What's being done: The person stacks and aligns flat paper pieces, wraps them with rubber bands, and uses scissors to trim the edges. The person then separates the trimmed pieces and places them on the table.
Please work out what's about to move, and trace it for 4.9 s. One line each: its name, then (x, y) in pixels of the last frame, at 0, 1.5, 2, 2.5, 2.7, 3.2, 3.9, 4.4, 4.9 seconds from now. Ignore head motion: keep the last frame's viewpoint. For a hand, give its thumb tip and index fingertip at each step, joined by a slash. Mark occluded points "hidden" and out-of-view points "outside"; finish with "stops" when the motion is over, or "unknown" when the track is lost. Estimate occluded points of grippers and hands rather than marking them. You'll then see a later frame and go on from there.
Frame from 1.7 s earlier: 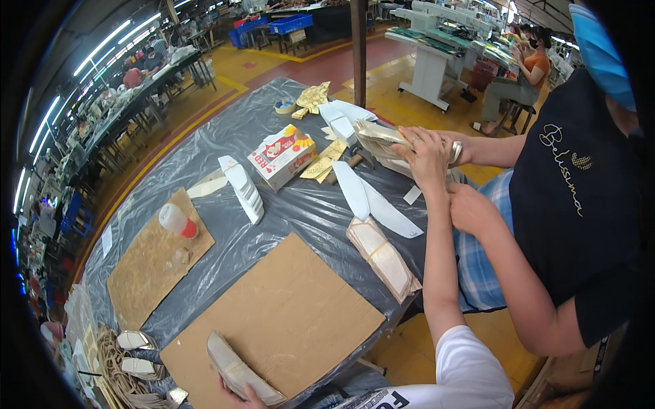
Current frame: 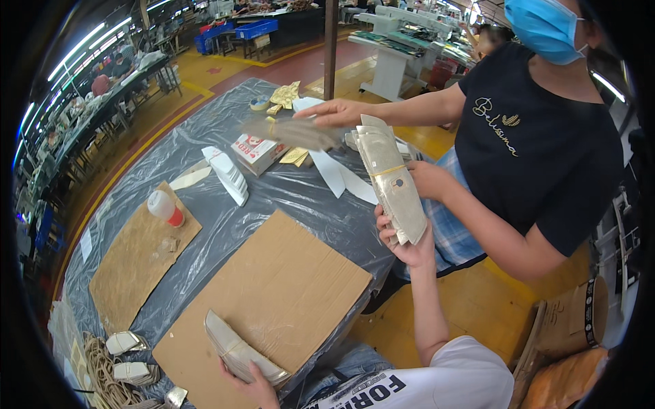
white-backed stack of flat pieces: (239, 352) (238, 350) (236, 351) (235, 352) (230, 351) (224, 355) (233, 347) (243, 347) (220, 371)
banded gold bundle with sticker: (390, 179) (405, 157) (406, 136) (287, 217) stops
right hand: (413, 203)/(385, 195) (415, 173)/(394, 164) (411, 172)/(395, 165) (373, 206)/(364, 204) (368, 213)/(359, 211) (364, 216)/(356, 215) (372, 212)/(364, 210) (380, 196)/(370, 191) (387, 191)/(378, 186)

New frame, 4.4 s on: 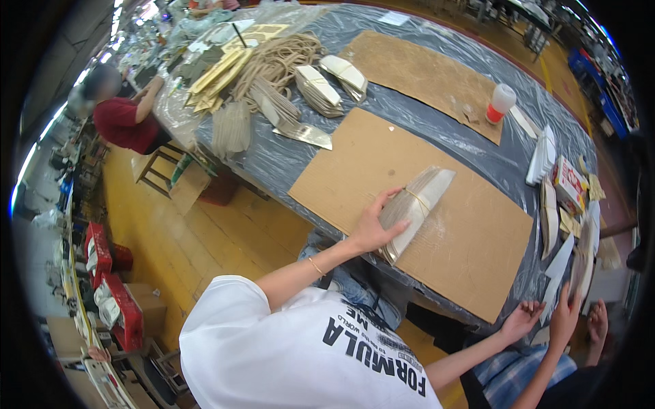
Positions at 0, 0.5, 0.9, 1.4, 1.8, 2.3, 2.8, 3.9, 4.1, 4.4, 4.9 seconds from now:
white-backed stack of flat pieces: (413, 210) (387, 189) (379, 187) (376, 195) (374, 188) (374, 188) (374, 188) (374, 188) (372, 190) (381, 196) (402, 206)
left hand: (405, 222)/(398, 188) (347, 186)/(379, 191) (345, 189)/(370, 187) (347, 195)/(368, 197) (345, 187)/(371, 192) unknown
right hand: (541, 311)/(545, 301) (543, 316)/(546, 307) (546, 316)/(548, 307) (536, 316)/(539, 309) (535, 317)/(538, 309) (534, 317)/(537, 309) (534, 316)/(537, 307) (534, 317)/(526, 319) (535, 321)/(527, 320) (541, 325)/(535, 319) (541, 326)/(536, 322)

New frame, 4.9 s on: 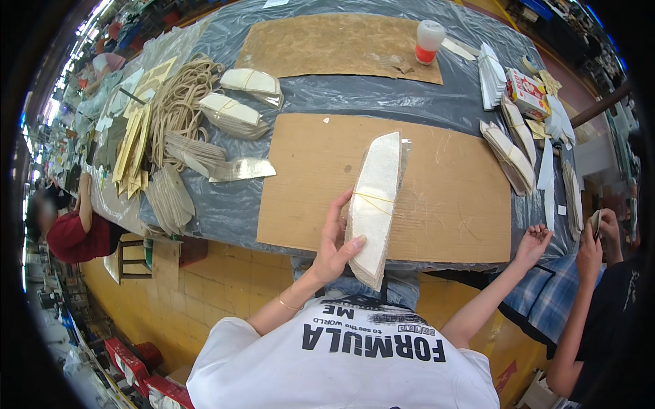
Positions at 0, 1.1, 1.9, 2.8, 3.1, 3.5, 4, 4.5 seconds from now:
white-backed stack of flat pieces: (376, 204) (385, 215) (384, 205) (401, 226) (390, 234) (395, 255) (378, 242) (420, 227)
left hand: (363, 239)/(349, 189) (375, 245)/(363, 202) (364, 233)/(368, 198) (394, 250)/(382, 204) (383, 250)/(375, 211) (378, 274)/(387, 227) (368, 260)/(372, 216) (358, 237)/(338, 191)
right hand: (553, 234)/(546, 233) (590, 232)/(568, 221) (523, 210)/(523, 208) (416, 240)/(424, 233) (401, 251)/(409, 253) (504, 243)/(493, 254) (516, 225)/(511, 228) (448, 216)/(415, 213)

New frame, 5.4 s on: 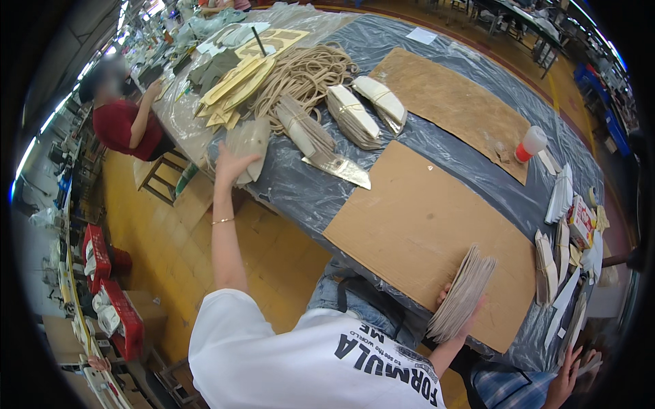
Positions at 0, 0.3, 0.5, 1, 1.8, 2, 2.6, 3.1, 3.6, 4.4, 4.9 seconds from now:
white-backed stack of flat pieces: (463, 293) (457, 295) (516, 323) (559, 313) (515, 295) (516, 303) (514, 299) (488, 286) (453, 276) (456, 280) (446, 281)
thick banded grey-beige bundle: (247, 148) (239, 146) (308, 164) (379, 219) (208, 128) (229, 141) (232, 134) (228, 139) stops
left hand: (256, 155)/(219, 140) (213, 166)/(220, 160) (252, 190)/(294, 174) (311, 234)/(381, 221) (219, 152)/(193, 135) (236, 164)/(209, 137) (231, 161)/(207, 122) (351, 196)/(357, 173) (440, 294)/(445, 273) (257, 178)/(233, 165) (258, 175)/(236, 161)
right hand: (488, 297)/(459, 279) (485, 299)/(457, 278) (522, 329)/(519, 297) (578, 316)/(575, 295) (538, 297)/(526, 278) (538, 302)/(521, 286) (537, 294)/(514, 281) (503, 284)/(492, 273) (457, 280)/(452, 268) (482, 276)/(450, 265) (469, 277)/(443, 266)

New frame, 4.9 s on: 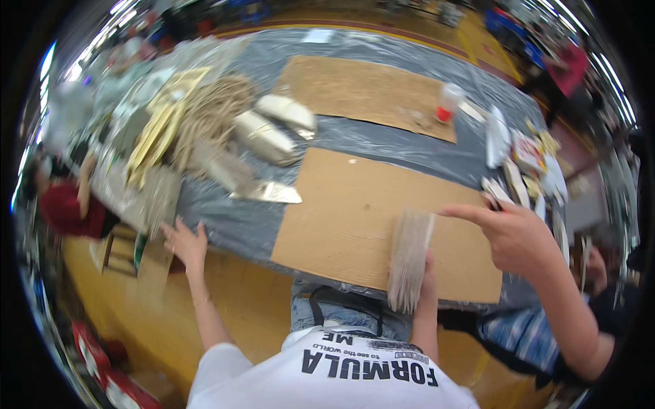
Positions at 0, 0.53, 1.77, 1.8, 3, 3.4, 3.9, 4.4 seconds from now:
white-backed stack of flat pieces: (409, 260) (389, 267) (435, 286) (435, 288) (395, 254) (405, 255) stops
left hand: (199, 224)/(174, 217) (457, 251)/(475, 231) (529, 214)/(512, 195) (526, 215)/(509, 197) (317, 266)/(314, 252) (327, 273)/(332, 267) (334, 280)/(339, 276) (333, 279)/(337, 275)
right hand: (430, 248)/(401, 247) (408, 238)/(383, 235) (437, 221)/(408, 199) (439, 223)/(410, 202) (408, 246)/(387, 241) (420, 250)/(402, 242) (431, 252)/(409, 244) (424, 249)/(406, 243)

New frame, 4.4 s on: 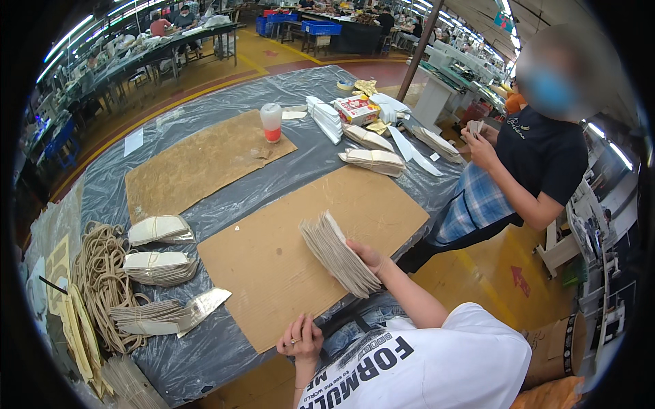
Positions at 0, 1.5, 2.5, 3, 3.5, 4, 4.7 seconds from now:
white-backed stack of flat pieces: (339, 256) (340, 252) (321, 266) (352, 278) (342, 260) (340, 255) (323, 269)
thick banded grey-beige bundle: (131, 385) (131, 385) (245, 242) (348, 178) (140, 363) (139, 391) (139, 391)
left hand: (310, 323)/(309, 317) (175, 339)/(143, 362) (270, 250)/(238, 225) (302, 204)/(318, 181) (149, 376)/(125, 363) (143, 357)/(107, 346) (154, 347)/(141, 314)
right hand: (344, 240)/(327, 249) (349, 235)/(330, 247) (325, 256)/(307, 266) (368, 191)/(354, 186) (385, 200)/(391, 197) (388, 197)/(389, 194) (329, 258)/(312, 269)

